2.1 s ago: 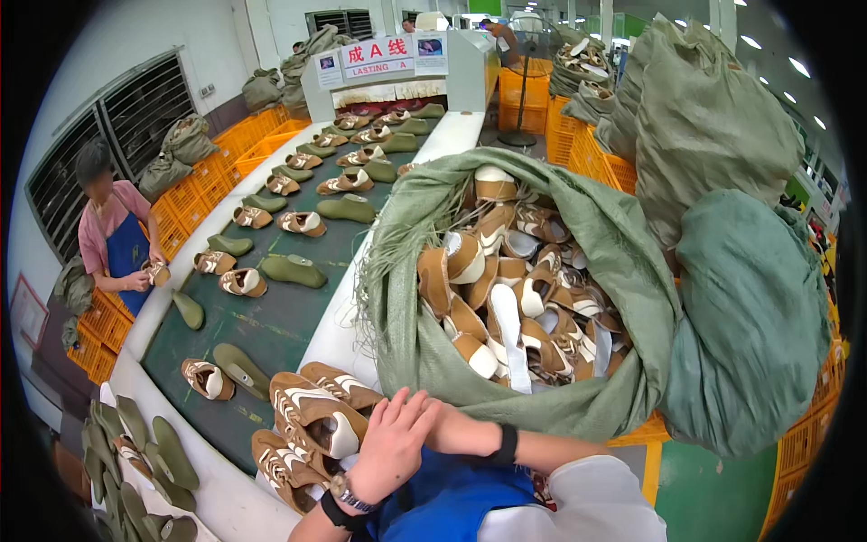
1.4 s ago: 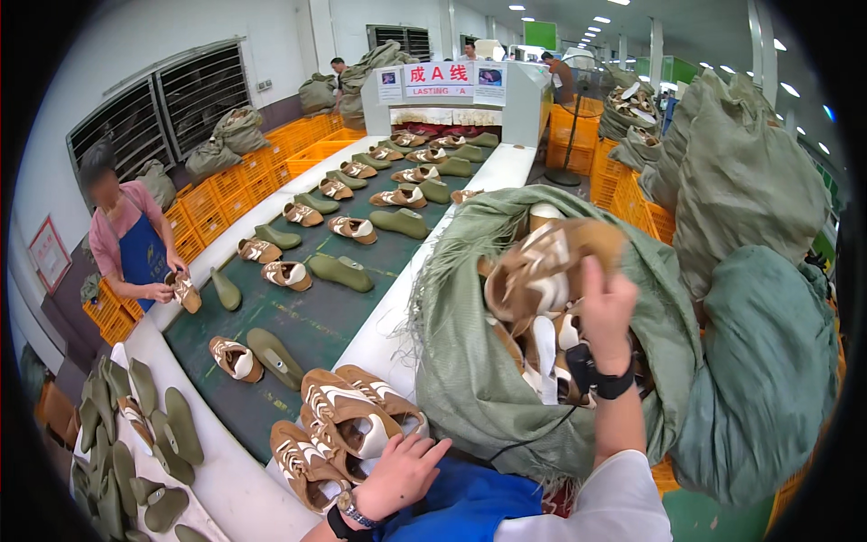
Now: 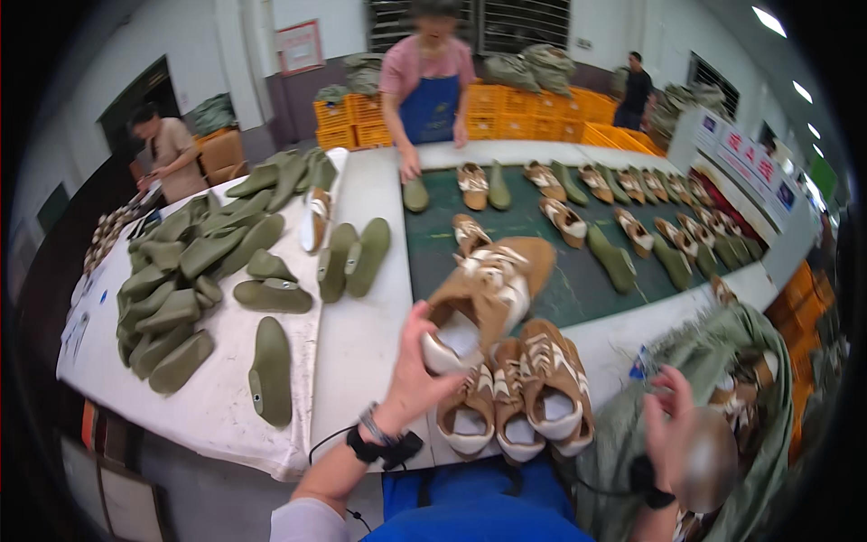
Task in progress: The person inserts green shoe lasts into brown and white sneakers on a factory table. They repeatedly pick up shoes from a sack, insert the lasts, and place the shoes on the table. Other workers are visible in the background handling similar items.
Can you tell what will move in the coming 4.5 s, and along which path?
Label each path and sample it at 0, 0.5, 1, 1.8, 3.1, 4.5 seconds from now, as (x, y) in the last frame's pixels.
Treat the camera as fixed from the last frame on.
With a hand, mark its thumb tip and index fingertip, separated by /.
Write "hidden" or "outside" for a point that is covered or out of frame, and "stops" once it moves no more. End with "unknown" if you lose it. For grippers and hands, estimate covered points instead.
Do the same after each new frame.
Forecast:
brown and white sneaker: (488, 298) (426, 182) stops
brown and white sneaker: hidden hidden (716, 461) (635, 340) (596, 379) (596, 379)
brown and white sneaker: hidden hidden hidden hidden (774, 389) (447, 124)
left hand: (464, 372)/(434, 323) (373, 265)/(363, 252) (490, 381)/(505, 364) (541, 430)/(552, 407) (531, 449)/(545, 427) (417, 349)/(412, 325)
right hand: (650, 404)/(665, 373) (717, 446)/(729, 437) (734, 461)/(744, 462) (641, 390)/(645, 386) (765, 420)/(780, 395) (716, 423)/(728, 426)

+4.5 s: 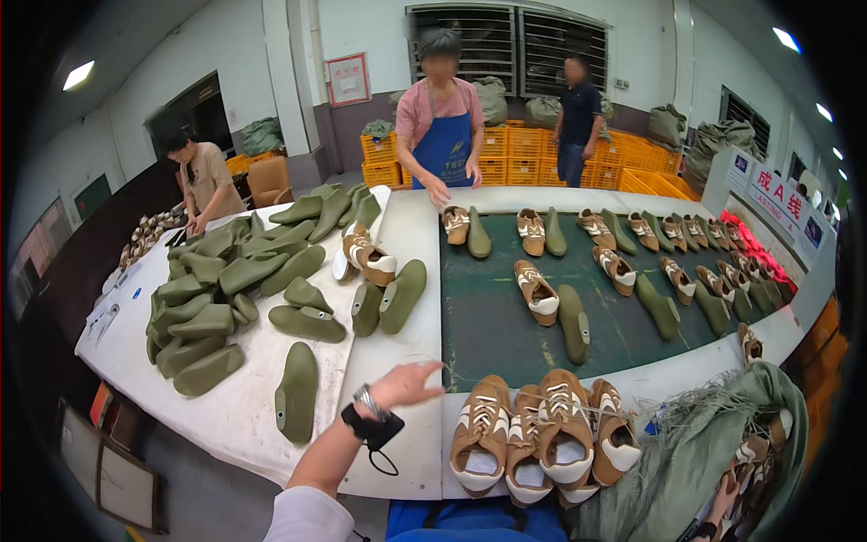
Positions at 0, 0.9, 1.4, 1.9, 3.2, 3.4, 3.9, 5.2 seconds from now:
brown and white sneaker: hidden (777, 479) (523, 391) (502, 408) (357, 258) stops
brown and white sneaker: hidden hidden hidden hidden hidden hidden (738, 460) (509, 462)
left hand: (440, 388)/(438, 365) (507, 462)/(525, 428) (472, 388)/(494, 372) (460, 372)/(473, 369) (347, 289)/(357, 293) (414, 349)/(420, 346) (497, 461)/(508, 451) (506, 475)/(517, 431)

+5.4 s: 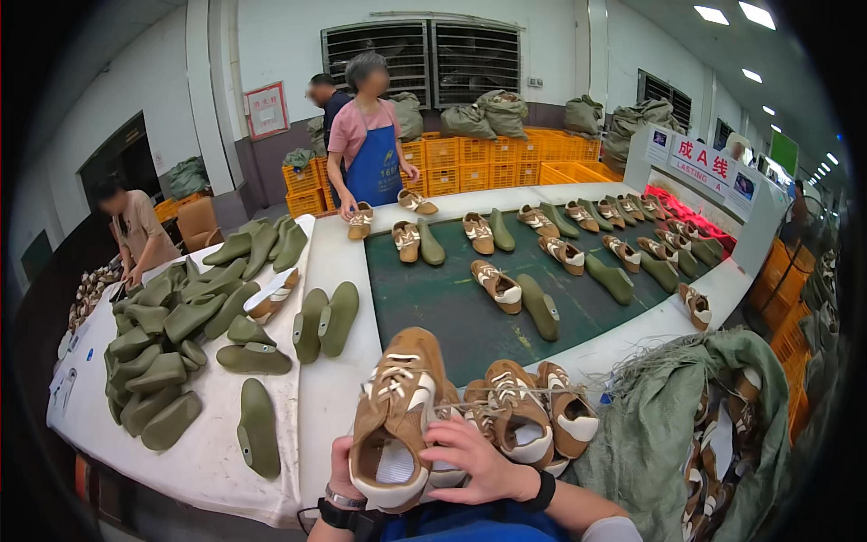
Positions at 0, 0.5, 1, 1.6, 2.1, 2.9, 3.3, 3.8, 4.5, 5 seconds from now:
brown and white sneaker: (398, 413) (377, 402) (180, 426) (324, 412) (377, 419) (393, 427) (407, 436) (405, 447) (360, 443) (400, 428)
left hand: (344, 430)/(380, 414) (385, 458)/(341, 407) (186, 446)/(166, 445) (343, 458)/(293, 425) (389, 464)/(342, 425) (389, 457)/(380, 441) (373, 446)/(361, 426) (392, 447)/(386, 431) (381, 459)/(378, 453) (397, 473)/(373, 440)
right hand: (433, 490)/(421, 452) (429, 435)/(432, 409) (435, 524)/(442, 522) (405, 503)/(382, 477) (407, 448)/(387, 423) (410, 458)/(396, 447) (424, 469)/(418, 469) (411, 462)/(412, 455) (390, 454)/(381, 437) (430, 439)/(430, 419)

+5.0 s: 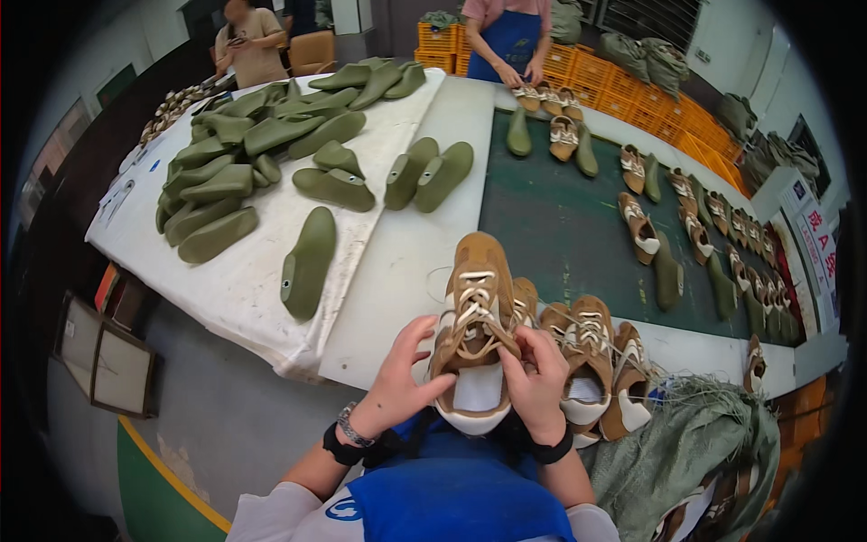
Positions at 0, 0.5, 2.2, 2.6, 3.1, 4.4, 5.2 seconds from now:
brown and white sneaker: (477, 325) (487, 332) (783, 294) (682, 197) (584, 221) (603, 228) (603, 228)
left hand: (447, 374)/(441, 326) (449, 341)/(448, 317) (441, 284)/(447, 275) (456, 290)/(459, 286) (447, 284)/(453, 279) (468, 276)/(474, 272) (457, 268)/(461, 264)
right hand: (501, 352)/(514, 330) (512, 354)/(532, 323) (756, 341)/(774, 333) (689, 224)/(696, 211) (595, 245)/(601, 234) (703, 154)/(704, 138) (444, 191)/(448, 182)

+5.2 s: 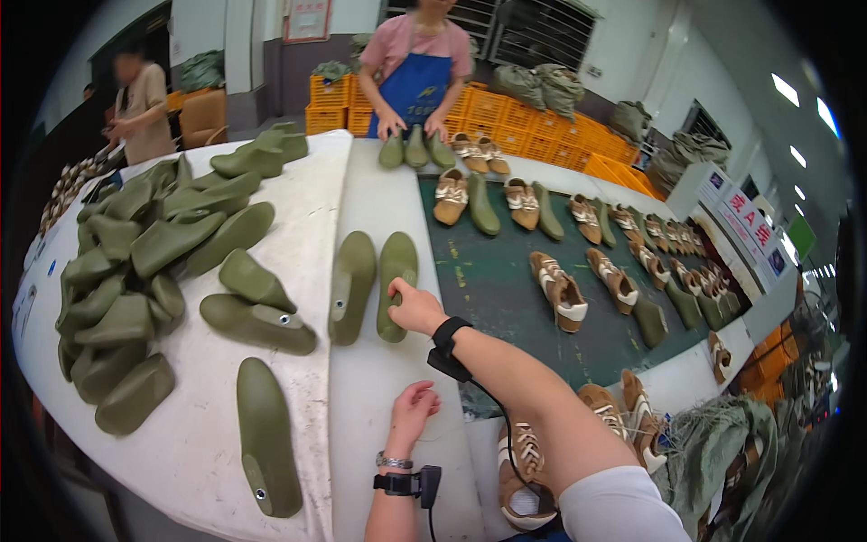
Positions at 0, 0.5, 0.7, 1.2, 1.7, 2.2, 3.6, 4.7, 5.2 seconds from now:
brown and white sneaker: (606, 417) (606, 417) (606, 417) (606, 417) (606, 417) (606, 417) (492, 487) (638, 428) (625, 439)
green shoe last: (396, 282) (635, 286) (630, 306) (617, 327) (668, 343) stops
green shoe last: (351, 287) (351, 287) (351, 287) (349, 283) (507, 320) (568, 339) (733, 392) stops
left hand: (432, 393)/(433, 384) (412, 393)/(412, 385) (407, 396)/(406, 389) (322, 302)/(315, 269) (475, 328)/(483, 303) (545, 352)/(528, 322) (488, 479)/(476, 441) (597, 473)/(612, 449) (601, 485)/(604, 455)
right hand: (396, 305)/(396, 291) (648, 284)/(647, 284) (633, 327)/(632, 322) (622, 366)/(616, 347) (682, 392)/(678, 379) (663, 456)/(662, 437) (606, 476)/(613, 435) (635, 479)/(653, 458) (621, 491)/(623, 480)

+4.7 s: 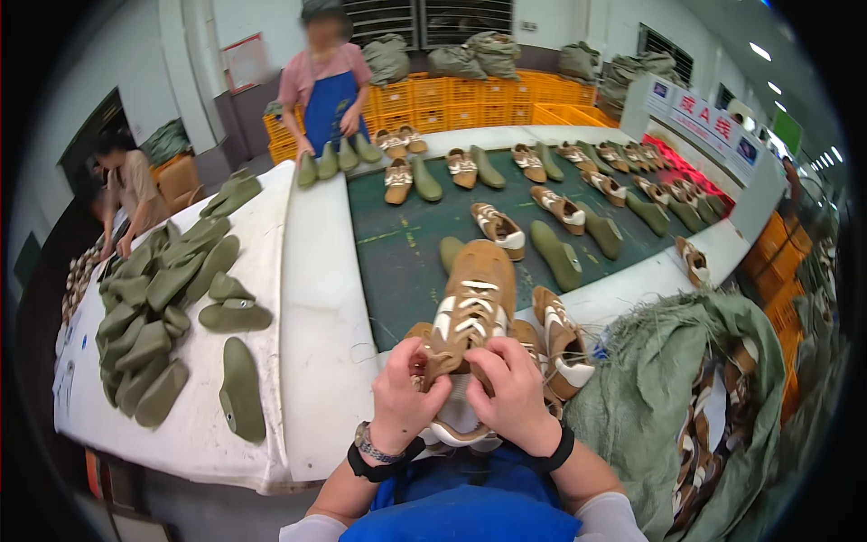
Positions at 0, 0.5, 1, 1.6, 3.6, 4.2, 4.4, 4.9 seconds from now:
brown and white sneaker: (470, 325) (455, 336) (454, 360) (455, 354) (424, 230) stops
green shoe last: (241, 389) (241, 389) (241, 389) (241, 389) (243, 388) (256, 392) (260, 396) (302, 395)
left hand: (438, 372)/(415, 338) (442, 383)/(408, 343) (424, 390)/(421, 357) (422, 392)/(412, 355) (242, 400)/(226, 394) (258, 409)/(239, 394) (262, 415)/(242, 398) (302, 422)/(282, 399)
right hand: (475, 377)/(469, 349) (467, 391)/(450, 374) (470, 406)/(462, 398) (481, 378)/(491, 357) (632, 396)/(647, 381) stops

